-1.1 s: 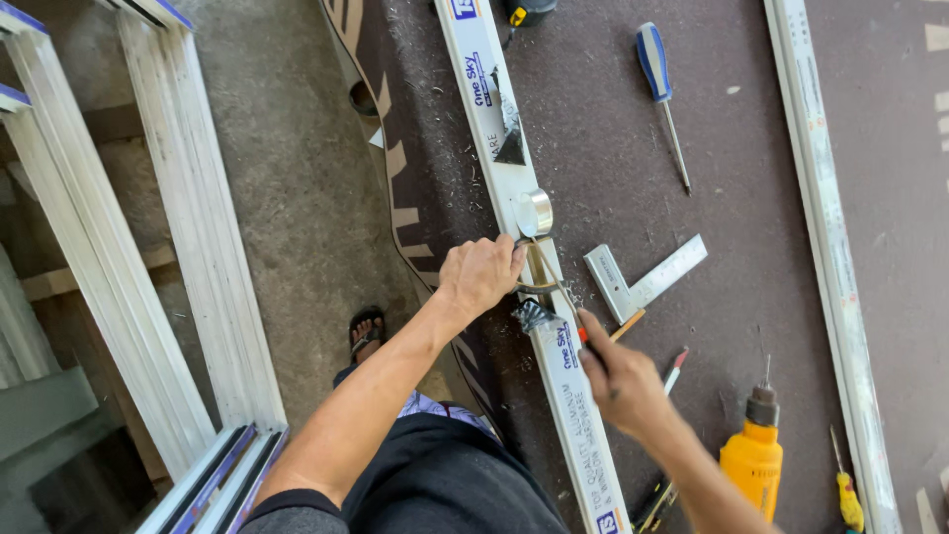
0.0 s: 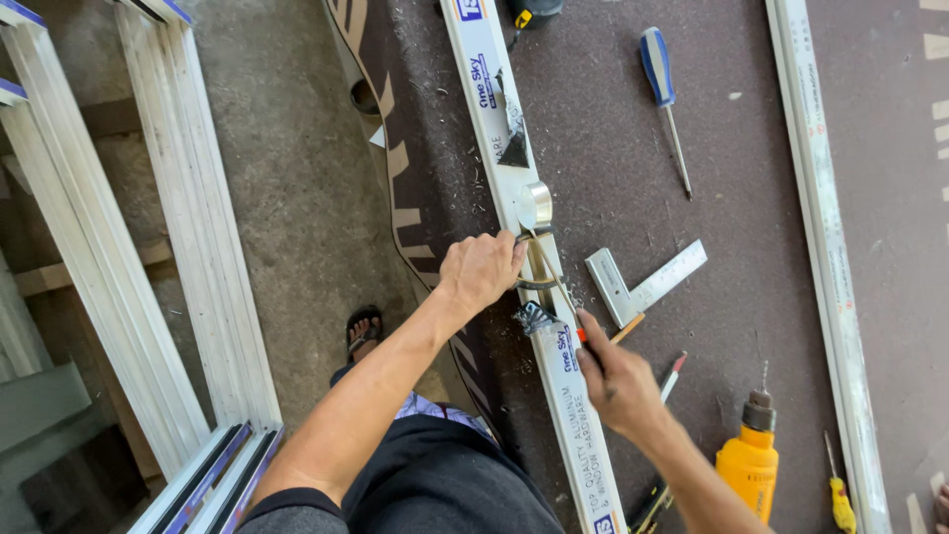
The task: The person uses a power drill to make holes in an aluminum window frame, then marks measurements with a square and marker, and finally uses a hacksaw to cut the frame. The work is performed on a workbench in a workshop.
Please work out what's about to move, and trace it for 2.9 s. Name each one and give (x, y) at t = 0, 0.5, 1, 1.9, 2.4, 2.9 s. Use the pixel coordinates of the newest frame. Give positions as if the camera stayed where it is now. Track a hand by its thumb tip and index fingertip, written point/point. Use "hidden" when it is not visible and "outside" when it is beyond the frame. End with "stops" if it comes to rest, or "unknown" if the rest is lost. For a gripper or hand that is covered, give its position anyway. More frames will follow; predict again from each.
metal file with orange and black handle: (575, 323) (568, 313) (570, 311) (581, 294) (587, 318) (690, 383)
aluminum profile with printed film and cut slot: (537, 264) (534, 263) (532, 258) (531, 249) (528, 254) (521, 241)
dark curved metal tool: (531, 282) (528, 277) (526, 273) (525, 263) (516, 265) (660, 345)
left hand: (524, 244)/(502, 254) (521, 241)/(499, 250) (519, 235)/(497, 243) (519, 225)/(495, 232) (508, 235)/(489, 240) (652, 342)/(650, 317)
right hand: (576, 352)/(579, 304) (573, 351)/(578, 306) (572, 340)/(577, 291) (596, 332)/(594, 287) (600, 352)/(608, 303) (639, 415)/(686, 404)

